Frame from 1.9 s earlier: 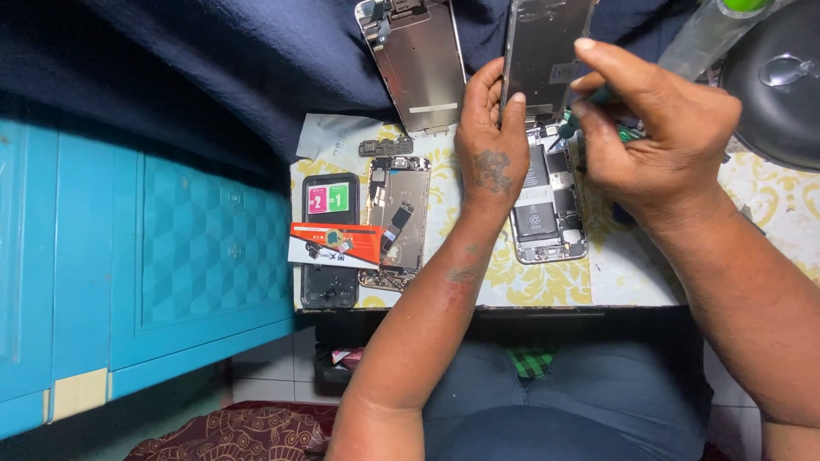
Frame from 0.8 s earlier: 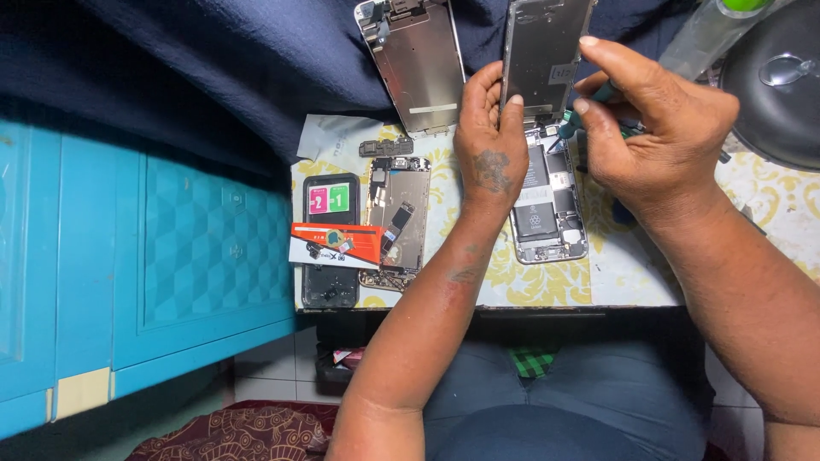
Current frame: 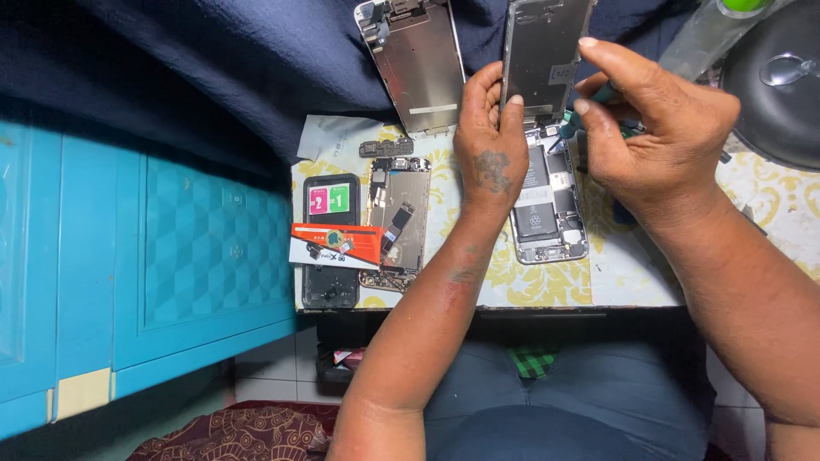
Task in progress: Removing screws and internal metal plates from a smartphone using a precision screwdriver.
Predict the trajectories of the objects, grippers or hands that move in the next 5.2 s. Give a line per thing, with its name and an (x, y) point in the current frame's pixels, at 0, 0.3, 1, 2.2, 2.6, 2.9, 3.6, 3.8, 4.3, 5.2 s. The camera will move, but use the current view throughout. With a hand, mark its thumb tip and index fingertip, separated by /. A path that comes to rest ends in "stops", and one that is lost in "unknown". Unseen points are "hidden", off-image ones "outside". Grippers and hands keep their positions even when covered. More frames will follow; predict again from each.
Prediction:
blue precision screwdriver: (580, 114) (581, 113) (562, 107) (586, 114) (572, 107) (573, 103) (576, 102) (571, 106) (568, 109) (567, 116)
right hand: (595, 95)/(591, 46) (598, 93)/(594, 44) (563, 117)/(546, 57) (595, 116)/(595, 50) (562, 105)/(561, 55) (569, 96)/(559, 52) (576, 106)/(576, 33) (579, 111)/(568, 42) (564, 110)/(551, 64) (569, 107)/(552, 82)

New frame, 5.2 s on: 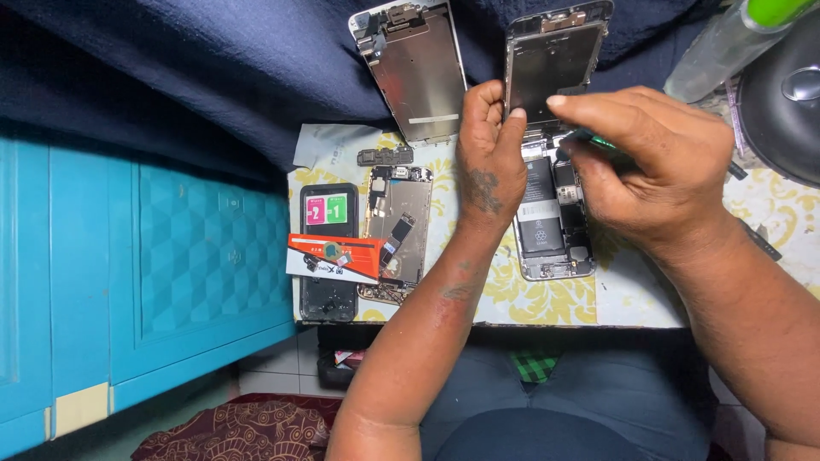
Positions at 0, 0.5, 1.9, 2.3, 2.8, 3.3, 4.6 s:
blue precision screwdriver: (575, 140) (587, 128) (585, 126) (586, 125) (595, 119) (620, 112) (608, 119)
right hand: (578, 129)/(560, 105) (599, 126)/(593, 59) (591, 119)/(577, 70) (597, 128)/(591, 58) (590, 119)/(620, 30) (613, 108)/(668, 10) (604, 110)/(631, 41)

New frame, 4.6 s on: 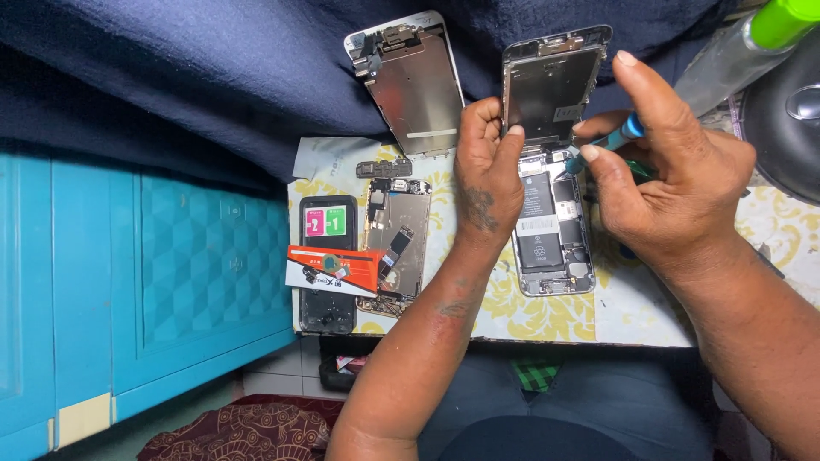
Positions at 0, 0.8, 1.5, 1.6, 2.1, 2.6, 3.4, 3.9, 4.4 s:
blue precision screwdriver: (606, 142) (591, 145) (581, 145) (578, 147) (573, 151) (569, 159) (572, 155) (568, 164) (573, 157)
right hand: (602, 132)/(628, 66) (574, 138)/(591, 74) (570, 145)/(565, 73) (574, 154)/(571, 69) (585, 150)/(558, 89) (606, 170)/(553, 108) (590, 165)/(562, 106) (591, 151)/(555, 134) (591, 151)/(562, 111)

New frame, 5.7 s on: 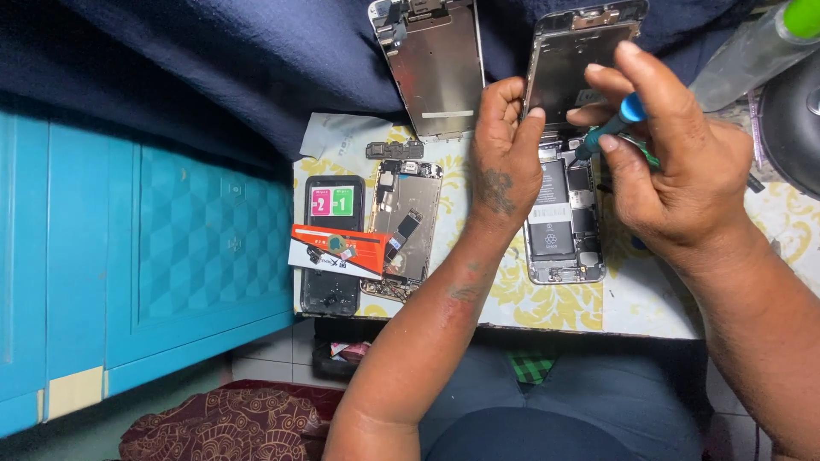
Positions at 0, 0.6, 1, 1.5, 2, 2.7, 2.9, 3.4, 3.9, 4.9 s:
blue precision screwdriver: (606, 129) (602, 139) (609, 131) (612, 129) (611, 133) (686, 103) (689, 103) (638, 109) (631, 106) (622, 106)
right hand: (612, 127)/(627, 55) (618, 130)/(600, 91) (614, 115)/(621, 61) (620, 117)/(647, 45) (620, 114)/(627, 62) (705, 78)/outside (705, 80)/outside (646, 93)/(692, 20) (639, 89)/(683, 18) (629, 88)/(664, 26)

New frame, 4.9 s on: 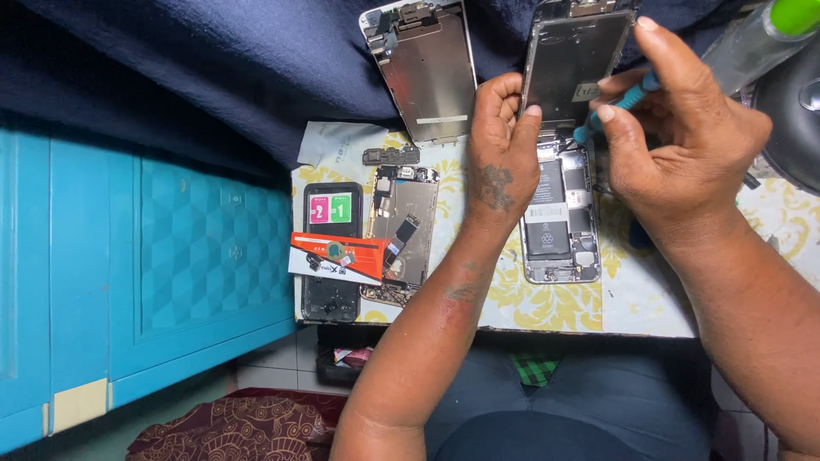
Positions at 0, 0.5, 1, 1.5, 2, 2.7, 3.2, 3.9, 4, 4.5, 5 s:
blue precision screwdriver: (611, 109) (582, 127) (591, 125) (597, 122) (597, 125) (589, 121) stops
right hand: (617, 92)/(649, 30) (591, 123)/(588, 68) (594, 111)/(583, 74) (604, 100)/(590, 71) (601, 116)/(582, 81) (593, 118)/(575, 72) (597, 110)/(569, 65) (588, 104)/(572, 77) (583, 109)/(565, 64) (602, 112)/(592, 42) (595, 117)/(580, 70)

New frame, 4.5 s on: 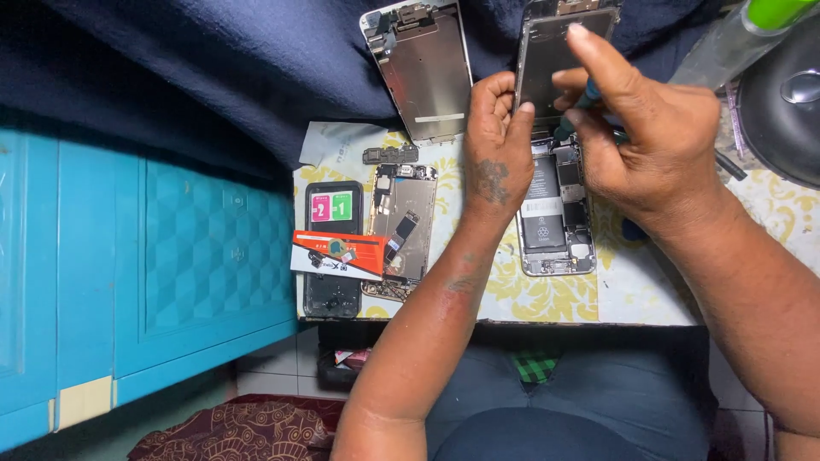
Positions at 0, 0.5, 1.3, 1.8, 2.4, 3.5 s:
blue precision screwdriver: (579, 110) (579, 110) (580, 110) (575, 109) (592, 105) (628, 92)
right hand: (592, 105)/(580, 38) (585, 110)/(570, 65) (590, 99)/(564, 59) (577, 108)/(564, 55) (598, 96)/(605, 26) (636, 81)/outside

